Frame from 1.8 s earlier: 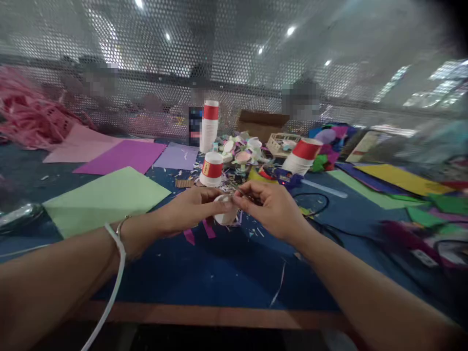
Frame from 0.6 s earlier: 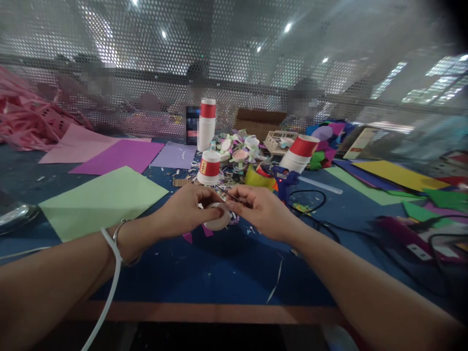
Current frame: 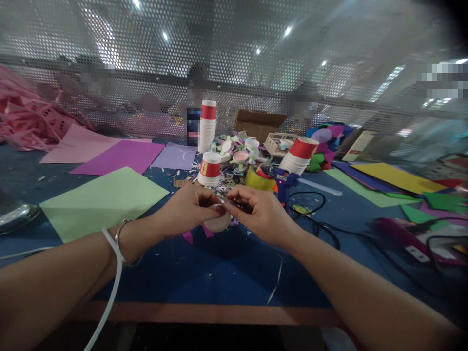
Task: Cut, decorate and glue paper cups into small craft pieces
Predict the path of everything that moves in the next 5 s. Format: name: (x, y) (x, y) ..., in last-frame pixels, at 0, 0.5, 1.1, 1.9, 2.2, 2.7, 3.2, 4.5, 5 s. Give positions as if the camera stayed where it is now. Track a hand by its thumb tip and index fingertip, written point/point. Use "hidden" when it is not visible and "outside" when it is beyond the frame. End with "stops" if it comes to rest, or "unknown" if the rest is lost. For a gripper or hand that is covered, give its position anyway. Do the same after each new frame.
white paper cup base: (217, 219) (217, 218) (222, 216) (218, 200) (219, 203) (220, 205) (218, 204) (220, 194) (224, 203)
small metal thread snips: (235, 202) (235, 202) (239, 189) (239, 193) (239, 195) (240, 197) (240, 197) hidden (244, 192)
left hand: (226, 213)/(220, 221) (224, 211)/(225, 213) (232, 207)/(228, 212) (226, 194)/(223, 196) (226, 198)/(223, 202) (227, 200)/(224, 203) (227, 201)/(224, 202) (224, 192)/(217, 188) (227, 206)/(221, 192)
right hand: (225, 208)/(225, 206) (224, 207)/(225, 205) (228, 200)/(232, 203) (230, 200)/(230, 197) (229, 202)/(231, 200) (231, 204)/(234, 203) (232, 204)/(235, 204) (237, 183)/(237, 193) (228, 196)/(233, 197)

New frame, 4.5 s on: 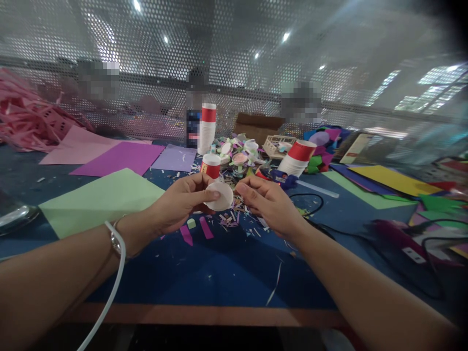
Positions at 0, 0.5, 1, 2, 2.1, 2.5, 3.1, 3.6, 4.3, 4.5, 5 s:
white paper cup base: (219, 196) (223, 204) (221, 200) (218, 190) (217, 186) stops
left hand: (224, 193)/(216, 190) (227, 207)/(220, 193) (226, 197)/(221, 190) (224, 203)/(226, 179) (222, 199)/(221, 175) (220, 193)/(218, 170) (221, 201)/(221, 174) (219, 199)/(223, 172) (217, 196)/(220, 169) (216, 196)/(217, 169) (212, 200)/(222, 173)
right hand: (236, 185)/(236, 195) (227, 197)/(232, 198) (226, 198)/(230, 198) (238, 186)/(234, 196) (234, 190)/(233, 200) (228, 198)/(232, 207) (227, 199)/(231, 209) (226, 200)/(230, 210) (226, 201)/(230, 209) (227, 202)/(229, 208) (228, 196)/(233, 206)

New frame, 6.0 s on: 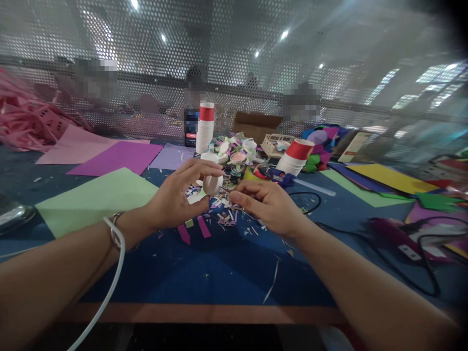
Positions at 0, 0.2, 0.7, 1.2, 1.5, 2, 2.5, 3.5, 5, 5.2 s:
white paper cup base: (213, 183) (212, 181) (216, 204) (220, 207) (217, 211) (217, 214) (221, 210) (214, 194) stops
left hand: (205, 195)/(224, 175) (205, 196)/(221, 172) (220, 194)/(226, 196) (225, 193)/(231, 203) (226, 206)/(224, 209) (231, 206)/(224, 218) (230, 206)/(223, 208) (222, 190)/(218, 192) (222, 197)/(218, 196) (222, 197)/(218, 197)
right hand: (228, 196)/(235, 208) (229, 192)/(237, 207) (223, 201)/(231, 198) (226, 200)/(232, 198) (222, 202)/(229, 202) (223, 203)/(230, 204) (226, 198)/(233, 201) (226, 202)/(230, 198) (227, 199)/(233, 205) (228, 199)/(233, 206)

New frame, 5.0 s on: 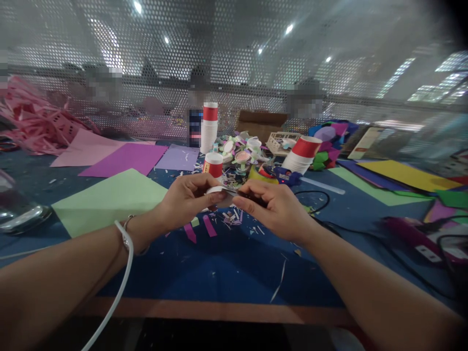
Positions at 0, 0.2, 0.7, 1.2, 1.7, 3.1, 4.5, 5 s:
white paper cup base: (219, 196) (217, 195) (219, 199) (219, 202) (218, 203) (227, 199) (227, 200) (225, 190)
small metal thread snips: (242, 195) (242, 195) (242, 197) (242, 197) (240, 196) (251, 191) hidden (251, 185)
left hand: (227, 197)/(223, 196) (227, 196)/(223, 196) (230, 198)/(223, 200) (230, 197)/(224, 201) (229, 197)/(222, 204) (214, 185)/(215, 182) (224, 191)/(218, 189) (224, 193)/(223, 176)
right hand: (233, 198)/(238, 205) (233, 199)/(239, 206) (233, 201)/(242, 206) (234, 201)/(242, 207) (231, 200)/(239, 209) (231, 198)/(240, 199) (230, 190)/(235, 194) (232, 188)/(237, 185)

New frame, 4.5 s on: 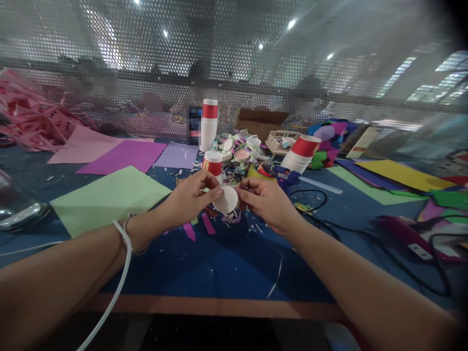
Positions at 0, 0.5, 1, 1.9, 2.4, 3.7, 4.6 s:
white paper cup base: (226, 199) (224, 189) (230, 195) (237, 196) (238, 192) (233, 191) (221, 183)
left hand: (223, 190)/(217, 188) (223, 192)/(222, 175) (234, 217)/(237, 183) (227, 194)/(226, 179) (228, 194)/(232, 181) (224, 190)/(237, 174) (224, 199)/(228, 169)
right hand: (229, 189)/(234, 193) (231, 188)/(236, 184) (236, 189)/(242, 191) (242, 189)/(247, 192) (247, 189)/(249, 187) (238, 182)/(238, 183) (243, 177)/(239, 183)

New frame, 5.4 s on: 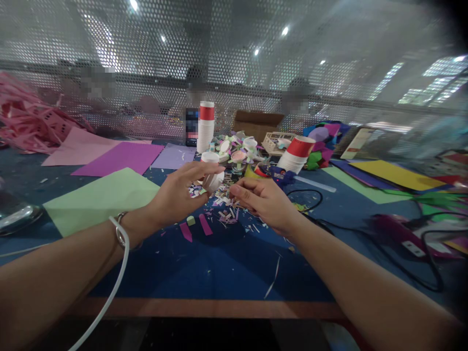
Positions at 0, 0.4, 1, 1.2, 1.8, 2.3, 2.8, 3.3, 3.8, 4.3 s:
white paper cup base: (215, 181) (217, 182) (216, 185) (216, 185) (211, 183) (213, 182) (213, 182) (209, 179) (216, 211) (214, 212)
left hand: (208, 193)/(225, 168) (208, 193)/(227, 168) (210, 194)/(226, 174) (209, 193)/(227, 173) (209, 193)/(221, 174) (216, 194)/(219, 172) (218, 197)/(220, 173) (208, 187)/(214, 165) (225, 210)/(221, 217) (226, 210)/(219, 218)
right hand: (230, 187)/(233, 200) (230, 187)/(236, 201) (229, 186)/(237, 202) (230, 186)/(237, 202) (227, 187)/(234, 202) (224, 194)/(231, 207) (223, 195)/(232, 208) (223, 193)/(235, 207) (221, 205)/(225, 201) (219, 208)/(229, 208)

